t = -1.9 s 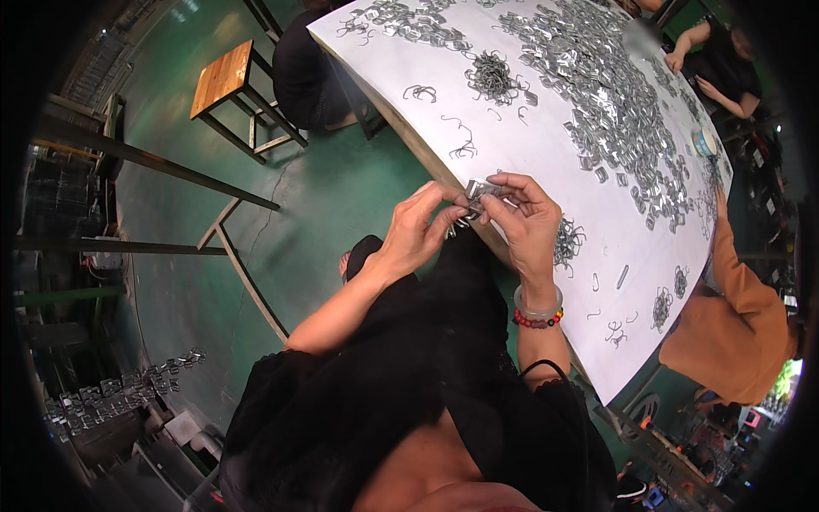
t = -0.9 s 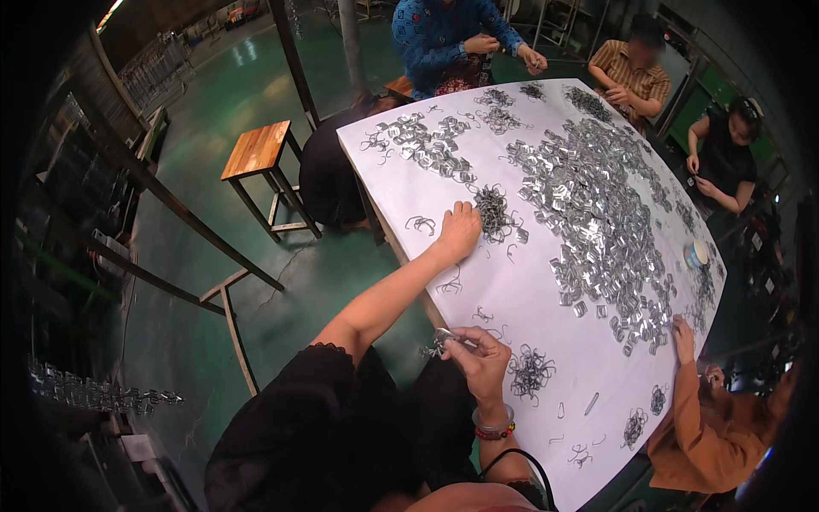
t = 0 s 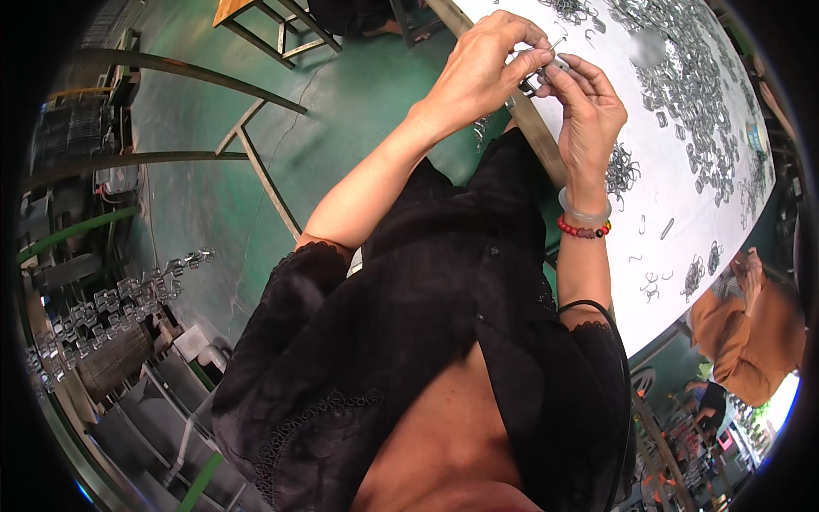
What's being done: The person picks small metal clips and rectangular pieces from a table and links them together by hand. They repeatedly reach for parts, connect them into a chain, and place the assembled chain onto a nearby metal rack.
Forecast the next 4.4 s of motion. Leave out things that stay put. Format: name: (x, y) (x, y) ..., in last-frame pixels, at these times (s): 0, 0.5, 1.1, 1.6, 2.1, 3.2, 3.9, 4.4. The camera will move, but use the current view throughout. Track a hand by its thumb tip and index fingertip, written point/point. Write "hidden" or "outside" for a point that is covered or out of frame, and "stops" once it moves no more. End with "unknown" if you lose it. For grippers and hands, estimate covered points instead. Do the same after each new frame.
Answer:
chain of metal buckles and hooks: (525, 87) (476, 101) (491, 103) (497, 121) (482, 121) (418, 85) (180, 339) (141, 314)
rectangular metal buckle: hidden hidden (616, 90) (540, 63) (531, 77) hidden hidden hidden
left hand: (548, 56)/(541, 45) (490, 49)/(492, 47) (503, 65)/(509, 62) (512, 82)/(514, 74) outside outside unknown
right hand: (553, 70)/(561, 55) (639, 97)/(639, 88) (609, 94)/(618, 93) (544, 67)/(544, 53) (529, 82)/(528, 70) outside (483, 57)/(475, 51) (488, 59)/(480, 54)

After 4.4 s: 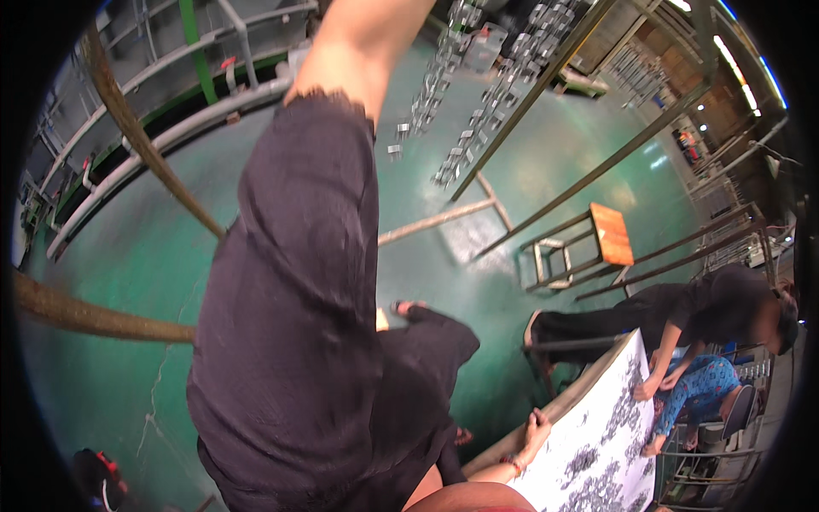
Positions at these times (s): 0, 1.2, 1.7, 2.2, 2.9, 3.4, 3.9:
chain of metal buckles and hooks: (433, 83) (632, 286) stops
left hand: outside outside (359, 231)/(361, 234) (451, 310)/(452, 304) (559, 439)/(561, 438) (574, 442)/(577, 441) (585, 446)/(585, 444)
right hand: (534, 415)/(537, 410) (579, 476)/(587, 474) (540, 511)/outside (539, 510)/outside outside outside outside

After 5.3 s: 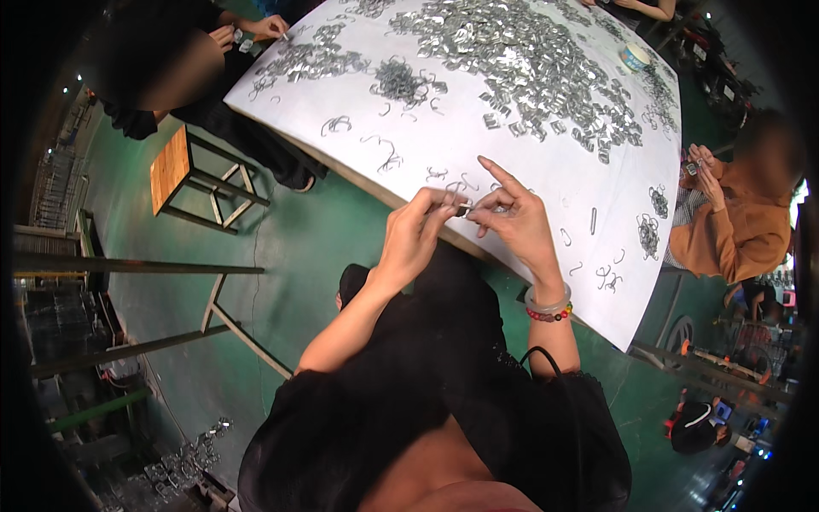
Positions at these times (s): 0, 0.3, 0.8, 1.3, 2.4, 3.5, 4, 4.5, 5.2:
chain of metal buckles and hooks: (462, 209) (453, 211) (477, 184) (472, 144) (448, 171) (383, 217) (384, 220) (408, 226) (398, 207)
rectangular metal buckle: hidden hidden (489, 154) (486, 135) (456, 159) hidden hidden hidden hidden
left hand: (450, 209)/(450, 201) (437, 207)/(438, 203) (469, 180)/(469, 172) (425, 139)/(415, 110) (440, 153)/(439, 153) (379, 225)/(376, 223) (347, 138)/(348, 135) (361, 76)/(365, 73) (387, 193)/(385, 189)
right hand: (478, 208)/(478, 173) (516, 134)/(521, 125) (491, 157)/(493, 143) (492, 140)/(492, 127) (459, 166)/(462, 152) (393, 207)/(386, 191) (394, 219)/(386, 208) (420, 222)/(412, 214) (407, 210)/(401, 197)

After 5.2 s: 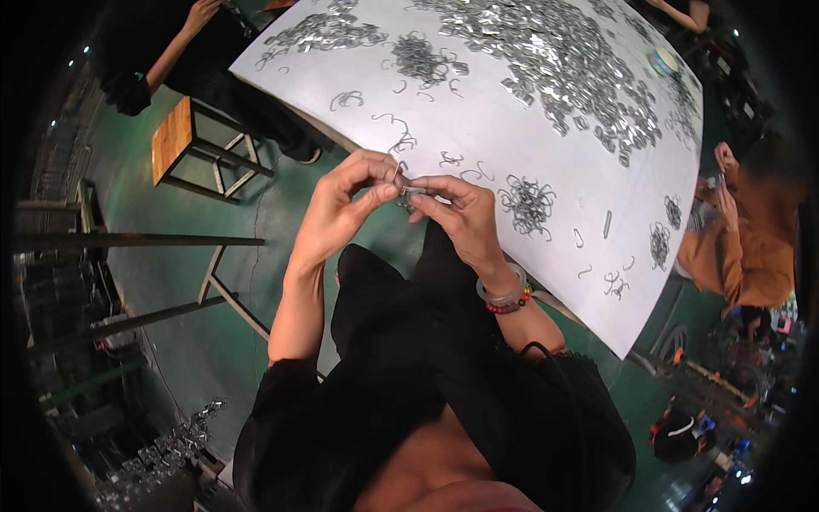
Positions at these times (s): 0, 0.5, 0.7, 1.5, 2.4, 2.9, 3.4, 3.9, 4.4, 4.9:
chain of metal buckles and hooks: (407, 196) (402, 201) (401, 201) (408, 218) (420, 212) (407, 225) (409, 219) (406, 220) (410, 228) (394, 223)
rectangular metal buckle: hidden hidden (568, 123) (420, 193) (424, 207) (411, 222) (412, 217) (409, 215) (428, 208) hidden
left hand: (396, 180)/(395, 175) (385, 191)/(385, 189) (388, 193)/(387, 192) (405, 218)/(403, 206) (404, 37)/(407, 26) (418, 58)/(419, 55) (423, 61)/(422, 58) (434, 71)/(431, 70) (402, 206)/(402, 195) (383, 210)/(383, 208)
right hand: (417, 199)/(411, 184) (522, 136)/(521, 121) (562, 127)/(574, 112) (423, 204)/(421, 184) (428, 216)/(422, 200) (417, 231)/(409, 213) (417, 226)/(411, 209) (414, 227)/(408, 211) (416, 217)/(422, 201) (505, 139)/(499, 132)

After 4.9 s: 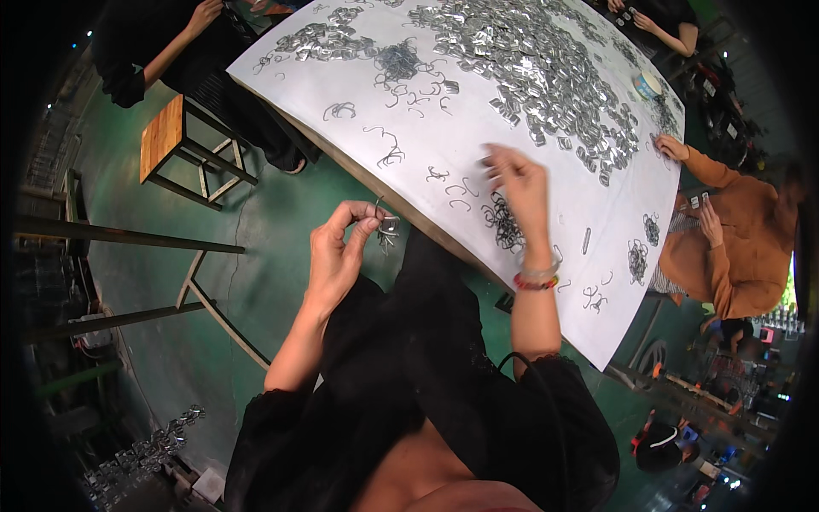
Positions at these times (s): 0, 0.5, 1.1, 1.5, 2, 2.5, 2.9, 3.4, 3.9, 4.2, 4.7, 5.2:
chain of metal buckles and hooks: (386, 230) (400, 236) (406, 219) (399, 226) (404, 224) (411, 223) (402, 220) (401, 226) (412, 214) (402, 213) (413, 217) (411, 220)
rectangular metal buckle: hidden (508, 145) (411, 208) (402, 224) (408, 215) (417, 205) hidden hidden hidden hidden hidden hidden
rectangular metal buckle: hidden hidden hidden hidden hidden hidden hidden (505, 142) (419, 194) (410, 207) (421, 207) (422, 210)
left hand: (377, 217)/(377, 215) (396, 228)/(396, 222) (391, 230)/(388, 211) (380, 84)/(380, 82) (387, 118)/(387, 116) (402, 215)/(399, 205) (391, 213)/(389, 208) (395, 220)/(393, 213) (402, 219)/(399, 200) (378, 91)/(373, 97) (391, 53)/(389, 51) (409, 215)/(405, 202)
right hand: (497, 157)/(491, 151) (504, 153)/(510, 142) (414, 218)/(409, 196) (403, 231)/(404, 217) (411, 221)/(411, 210) (417, 216)/(419, 201) (525, 135)/(520, 137) (508, 145)/(507, 134) (429, 199)/(432, 185) (419, 213)/(420, 201) stops

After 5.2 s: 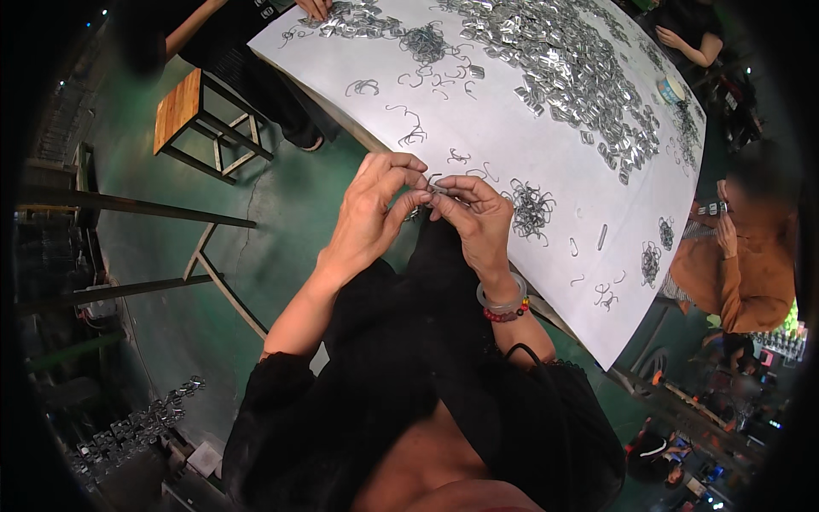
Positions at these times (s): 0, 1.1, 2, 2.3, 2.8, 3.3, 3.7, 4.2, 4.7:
chain of metal buckles and hooks: (426, 198) (415, 202) (421, 193) (434, 198) (423, 203) (411, 207) (407, 199) (397, 217) (395, 228)
rectangular metal buckle: hidden (487, 125) (428, 190) (439, 195) (440, 191) hidden hidden hidden hidden
left hand: (425, 194)/(422, 180) (411, 200)/(409, 191) (409, 78)/(401, 81) (421, 56)/(415, 54) (432, 137)/(431, 135) (414, 189)/(411, 180) (399, 196)/(395, 191) (383, 201)/(380, 197) (386, 218)/(381, 213)
right hand: (437, 196)/(437, 182) (491, 127)/(496, 124) (428, 200)/(428, 189) (443, 203)/(441, 192) (439, 197)/(441, 183) (459, 164)/(453, 149) (525, 99)/(513, 88) (564, 128)/(558, 115) (561, 152)/(560, 139)

